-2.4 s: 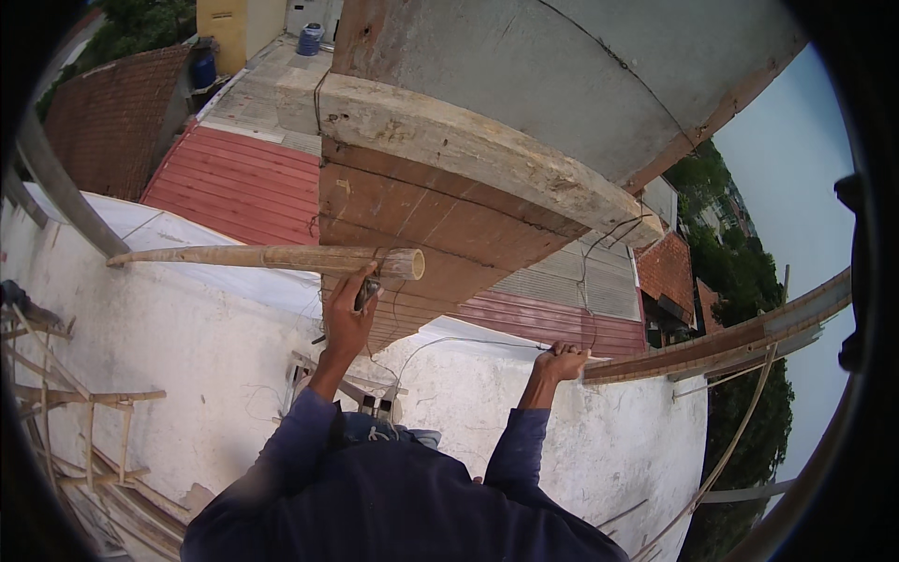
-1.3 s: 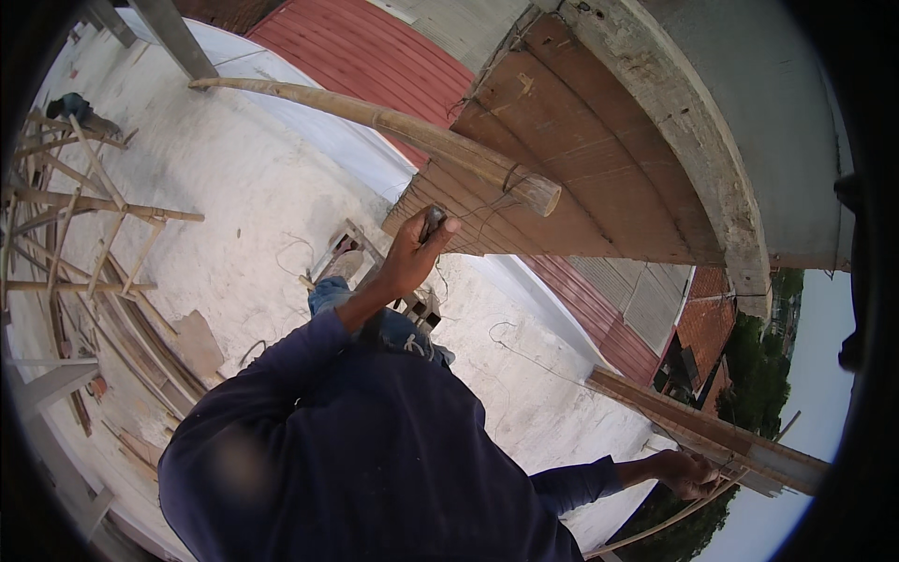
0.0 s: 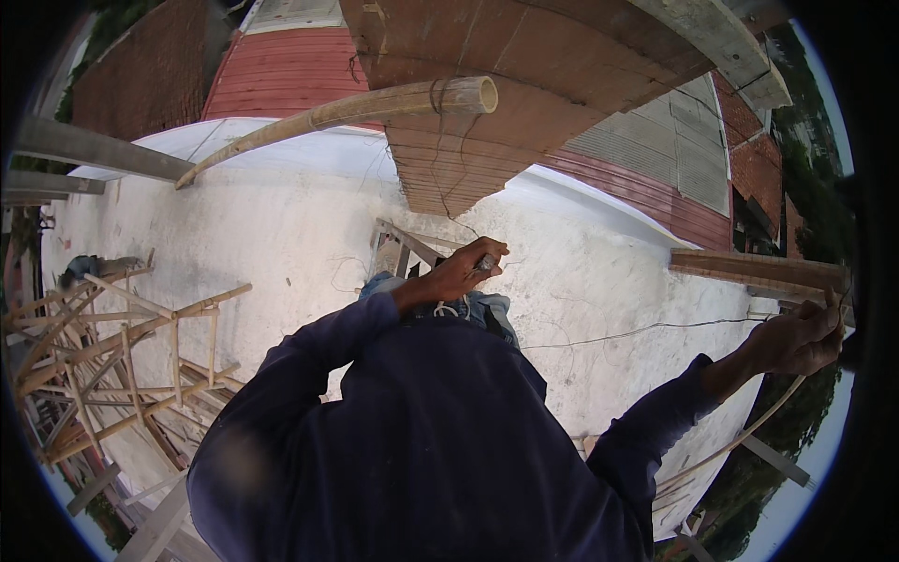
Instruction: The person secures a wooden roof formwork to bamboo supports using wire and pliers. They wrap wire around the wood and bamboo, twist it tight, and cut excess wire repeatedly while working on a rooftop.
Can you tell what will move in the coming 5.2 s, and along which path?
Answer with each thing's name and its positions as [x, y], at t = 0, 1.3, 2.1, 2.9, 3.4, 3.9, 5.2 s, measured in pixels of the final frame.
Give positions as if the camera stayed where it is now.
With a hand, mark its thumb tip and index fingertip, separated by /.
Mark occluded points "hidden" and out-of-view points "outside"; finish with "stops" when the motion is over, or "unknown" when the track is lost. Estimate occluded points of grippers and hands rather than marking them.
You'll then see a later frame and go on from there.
long thin tie wire: [660, 325] [678, 347] [644, 241] [326, 157] [358, 229] [329, 252] [620, 288]
left hand: [498, 273]/[498, 262] [462, 251]/[451, 211] [556, 148]/[526, 157] [250, 166]/[282, 208] [255, 213]/[290, 242] [336, 268]/[338, 275] [387, 239]/[376, 234]
right hand: [834, 319]/[827, 307] [791, 263]/[787, 265] [713, 257]/[711, 253] [511, 256]/[506, 240] [459, 253]/[452, 249] [488, 296]/[486, 299] [668, 259]/[659, 272]

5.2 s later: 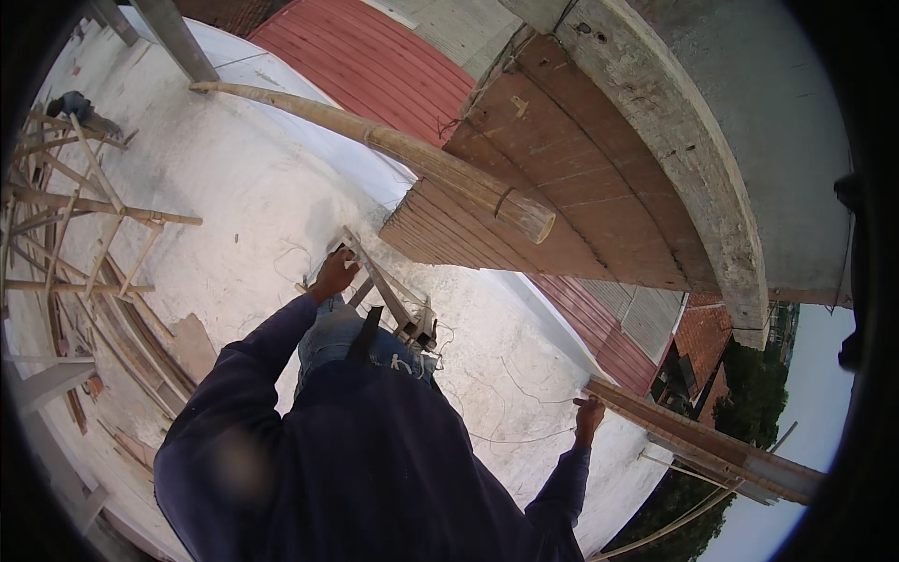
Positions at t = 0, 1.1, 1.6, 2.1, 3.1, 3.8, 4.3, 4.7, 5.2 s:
long thin tie wire: [541, 400] [565, 332] [588, 346] [593, 330] [443, 223] [514, 274] [564, 468] [564, 456] hidden
left hand: [360, 266]/[353, 255] [560, 377]/[576, 339] [571, 334]/[554, 317] [564, 314]/[556, 291] [374, 142]/[331, 153] [455, 225]/[419, 221] [471, 315]/[479, 295] [413, 97]/[415, 107] [494, 28]/[492, 45]
right hand: [593, 394]/[580, 401] [608, 362]/[599, 344] [559, 384]/[571, 360] [555, 373]/[609, 346] [482, 298]/[497, 262] [564, 349]/[570, 333] [622, 411]/[623, 406] [686, 370]/[686, 369] [681, 246]/[679, 253]

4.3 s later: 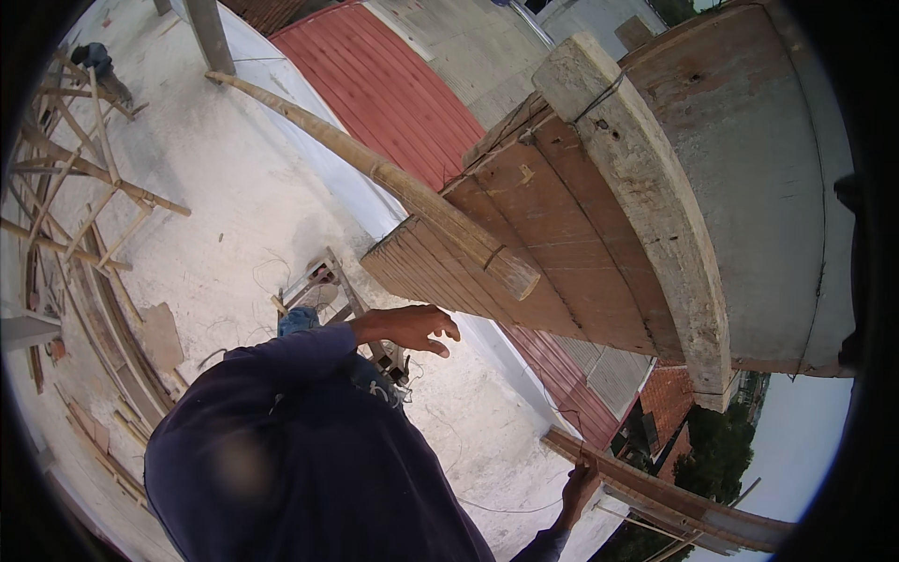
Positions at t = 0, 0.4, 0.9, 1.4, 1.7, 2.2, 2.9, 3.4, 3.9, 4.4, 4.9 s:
long thin tie wire: [520, 510] [520, 500] hidden hidden hidden hidden hidden hidden [561, 378] [548, 347] [520, 341]
left hand: [447, 356]/[456, 339] [427, 143]/[426, 152] [512, 84]/[505, 99] [558, 86]/[550, 107] [578, 107]/[571, 123] [570, 124]/[564, 136] [484, 108]/[475, 113] [441, 169]/[440, 169] [447, 177]/[440, 173] [444, 186]/[435, 188] [431, 161]/[428, 160]
right hand: [581, 460]/[583, 456] [648, 427]/[648, 425] [655, 310]/[652, 316] [628, 249]/[626, 257] [622, 237]/[620, 245] [617, 233]/[615, 241] [628, 256]/[625, 264] [638, 299]/[633, 306] [595, 352]/[589, 357] [545, 349]/[543, 346] [499, 337]/[494, 331]

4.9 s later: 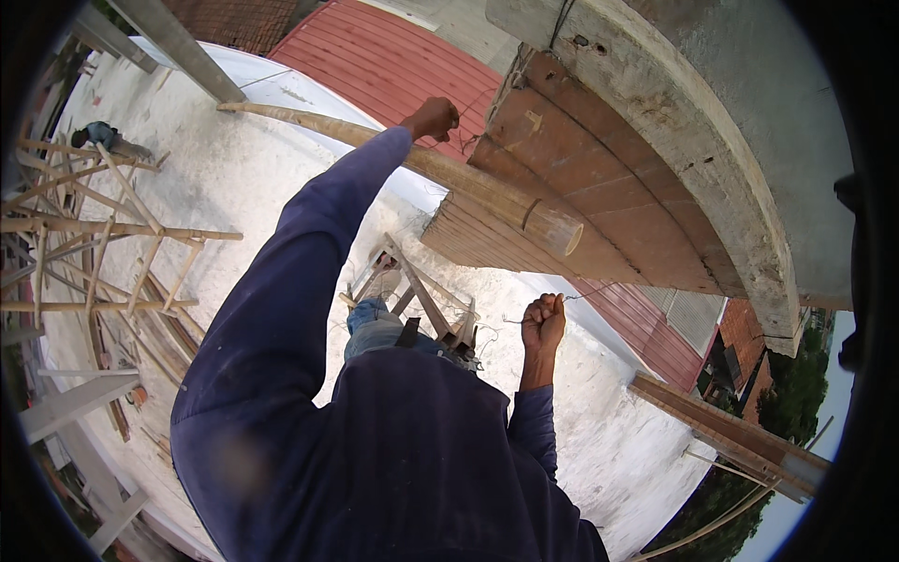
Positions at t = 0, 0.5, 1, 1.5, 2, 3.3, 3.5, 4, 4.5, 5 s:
long thin tie wire: [583, 294] [557, 275] [468, 215] [444, 197] [463, 179] [481, 214] [484, 212] [617, 333] [439, 200] [459, 289]
left hand: [454, 128]/[450, 127] [471, 148]/[471, 152] [456, 156]/[459, 148] [464, 162]/[472, 151] [460, 168]/[469, 155] [472, 187]/[477, 183] [470, 184]/[477, 184] [454, 184]/[452, 193] [420, 198]/[436, 204] [435, 312]/[445, 315]
right hand: [561, 293]/[556, 288] [539, 242]/[527, 233] [501, 225]/[500, 217] [501, 199]/[490, 194] [501, 201]/[470, 188] [483, 204]/[482, 195] [492, 213]/[489, 208] [611, 348]/[608, 335] [676, 284]/[672, 275] [675, 267]/[668, 269]

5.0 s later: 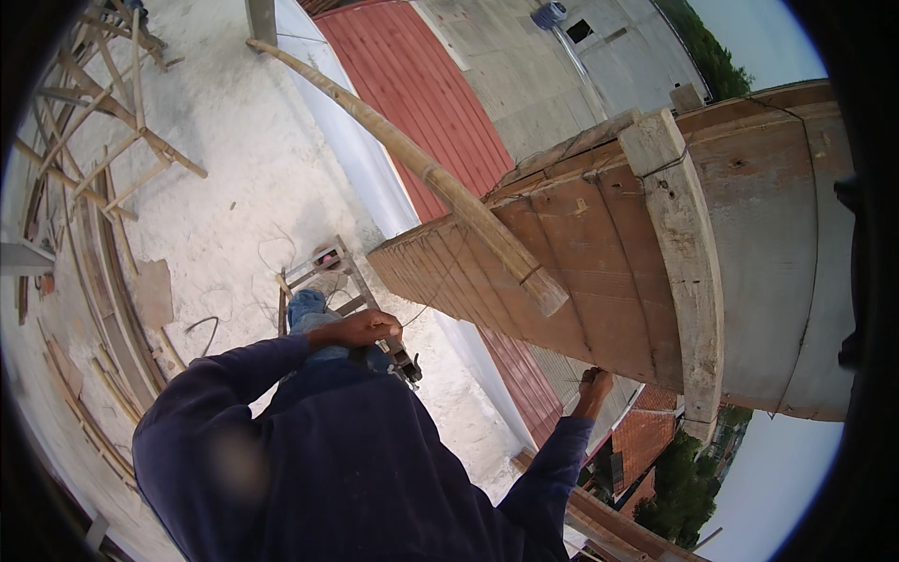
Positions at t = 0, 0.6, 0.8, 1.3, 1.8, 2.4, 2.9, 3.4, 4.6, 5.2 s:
long thin tie wire: [419, 315] [566, 358] [545, 349] [541, 353] [488, 310] [545, 356] [546, 353] [450, 321] [529, 342] [548, 341]
left hand: [400, 327]/[404, 334] [527, 339]/[523, 345] [542, 328]/[538, 334] [538, 340]/[533, 349] [491, 375]/[483, 385] [562, 344]/[559, 352] [546, 335]/[540, 341] [460, 368]/[451, 376] [540, 324]/[534, 331] [547, 332]/[536, 344]
right hand: [608, 359]/[601, 359] [556, 365]/[558, 355] [547, 358]/[550, 347] [546, 361]/[551, 352] [572, 376]/[577, 367] [550, 368]/[555, 353] [539, 360]/[539, 360] [558, 352]/[559, 347] [528, 348]/[527, 349] [550, 353]/[554, 350]

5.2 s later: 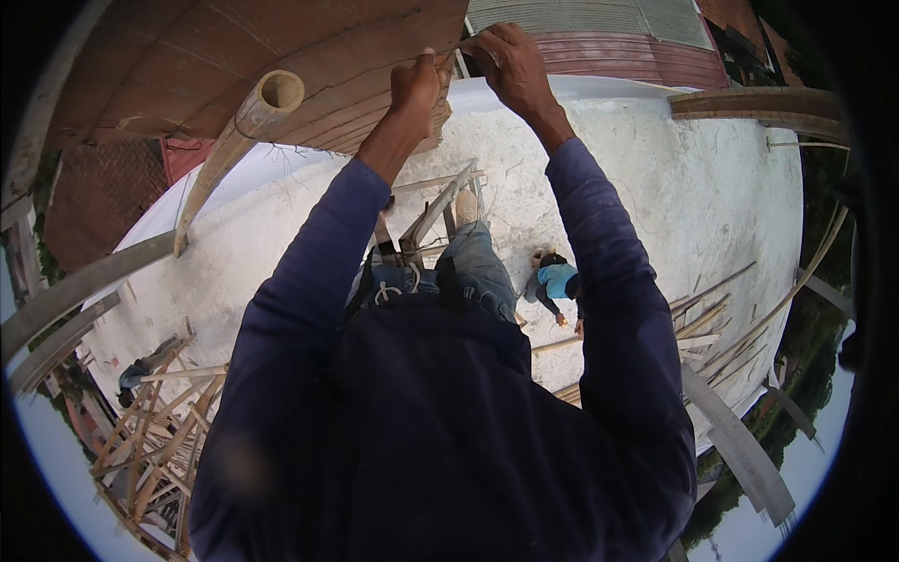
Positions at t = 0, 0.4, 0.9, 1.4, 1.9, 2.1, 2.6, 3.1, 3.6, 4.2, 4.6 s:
long thin tie wire: [449, 51] [444, 43] [430, 53] [424, 44] [427, 47] [430, 48] [445, 45] [425, 53] [415, 52] [412, 70] [425, 49]
left hand: [434, 48]/[448, 68] [431, 52]/[435, 62] [410, 65]/[405, 78] [409, 55]/[400, 76] [413, 53]/[406, 66] [413, 51]/[412, 61] [451, 36]/[450, 76] [402, 60]/[398, 66] [397, 69]/[394, 71] [405, 72]/[407, 74] [416, 62]/[409, 64]
right hand: [470, 52]/[468, 45] [459, 54]/[459, 43] [440, 62]/[445, 56] [437, 63]/[435, 55] [432, 61]/[432, 50] [431, 64]/[438, 49] [434, 63]/[449, 67] [436, 48]/[420, 63] outside outside [496, 33]/[493, 40]

